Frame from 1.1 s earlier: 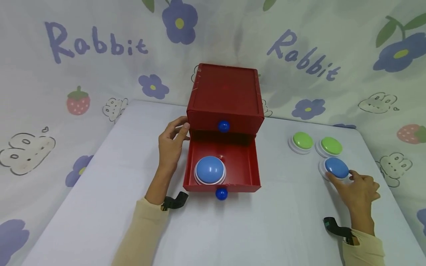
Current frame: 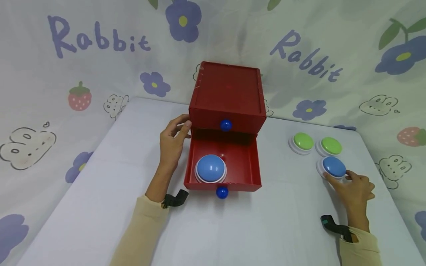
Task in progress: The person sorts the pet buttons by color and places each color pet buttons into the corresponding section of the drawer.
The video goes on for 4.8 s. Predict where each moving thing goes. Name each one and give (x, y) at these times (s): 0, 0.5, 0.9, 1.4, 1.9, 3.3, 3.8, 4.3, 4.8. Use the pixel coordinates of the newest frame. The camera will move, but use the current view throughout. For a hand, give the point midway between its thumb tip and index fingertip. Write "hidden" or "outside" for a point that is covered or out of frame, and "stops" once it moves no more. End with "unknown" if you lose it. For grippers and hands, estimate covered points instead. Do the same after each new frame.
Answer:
blue pet button: (333, 168) (332, 171) (319, 161) (273, 155) (250, 156) (237, 161) stops
right hand: (332, 176) (336, 176) (319, 168) (275, 161) (251, 162) (247, 164) (225, 206) (215, 200) (214, 198)

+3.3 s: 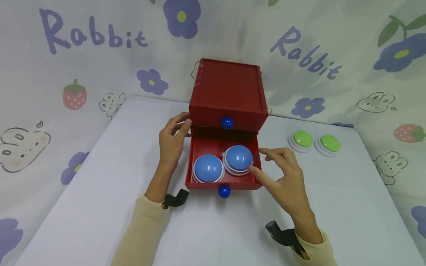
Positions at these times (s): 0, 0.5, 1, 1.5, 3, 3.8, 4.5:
red drawer with blue knob: (224, 163) (224, 163) (225, 163) (224, 162) (224, 151) (224, 150) (224, 146)
right hand: (249, 163) (227, 206) (216, 199) (216, 197) (216, 178) (215, 177) (216, 167)

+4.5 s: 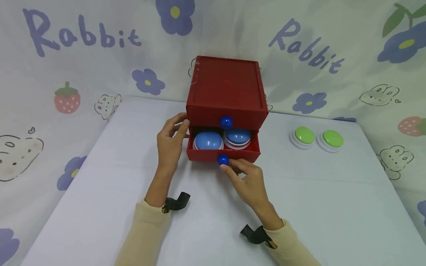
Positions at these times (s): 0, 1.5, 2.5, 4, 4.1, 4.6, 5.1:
red drawer with blue knob: (224, 146) (223, 138) stops
red drawer with blue knob: hidden (218, 150) (220, 148) (219, 161) (219, 162) (218, 166) (218, 169)
right hand: (215, 168) (216, 148) (213, 156) (210, 183) (209, 185) (209, 195) (208, 199)

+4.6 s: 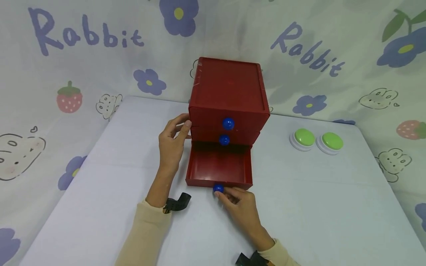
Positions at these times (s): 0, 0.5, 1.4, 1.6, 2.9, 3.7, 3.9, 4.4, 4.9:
green pet button: (304, 139) (304, 139) (304, 139) (304, 139) (305, 140) (284, 154) (280, 159) (264, 163) (243, 166)
right hand: (210, 195) (209, 200) (267, 177) (294, 151) (300, 143) (279, 160) (275, 164) (260, 168) (239, 170)

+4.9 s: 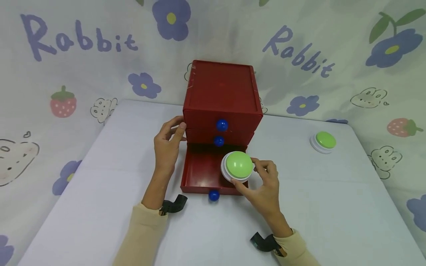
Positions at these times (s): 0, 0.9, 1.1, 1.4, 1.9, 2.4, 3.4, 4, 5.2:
green pet button: (238, 166) (208, 164) (201, 170) (205, 171) stops
green pet button: (324, 141) (324, 141) (324, 141) (324, 141) (324, 141) (324, 141) (324, 141) (325, 142) (274, 152)
right hand: (235, 171) (206, 170) (202, 171) (214, 168) (258, 155) (303, 148) (324, 143) (323, 144) (269, 157)

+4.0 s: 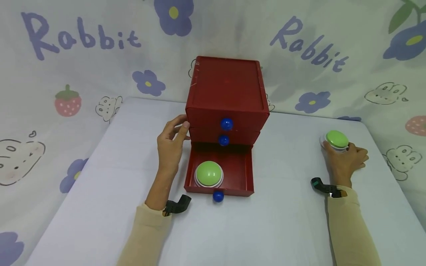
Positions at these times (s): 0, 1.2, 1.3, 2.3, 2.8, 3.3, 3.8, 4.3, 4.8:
green pet button: (336, 141) (281, 153) (276, 155) (244, 162) (236, 161) (226, 163) stops
red drawer with blue knob: (220, 171) (220, 171) (220, 171) (220, 171) (220, 171) (220, 171) (220, 171) (223, 166) (222, 162)
right hand: (333, 143) (276, 157) (272, 157) (243, 165) (236, 163) (228, 180) (214, 206) (216, 195) (215, 188)

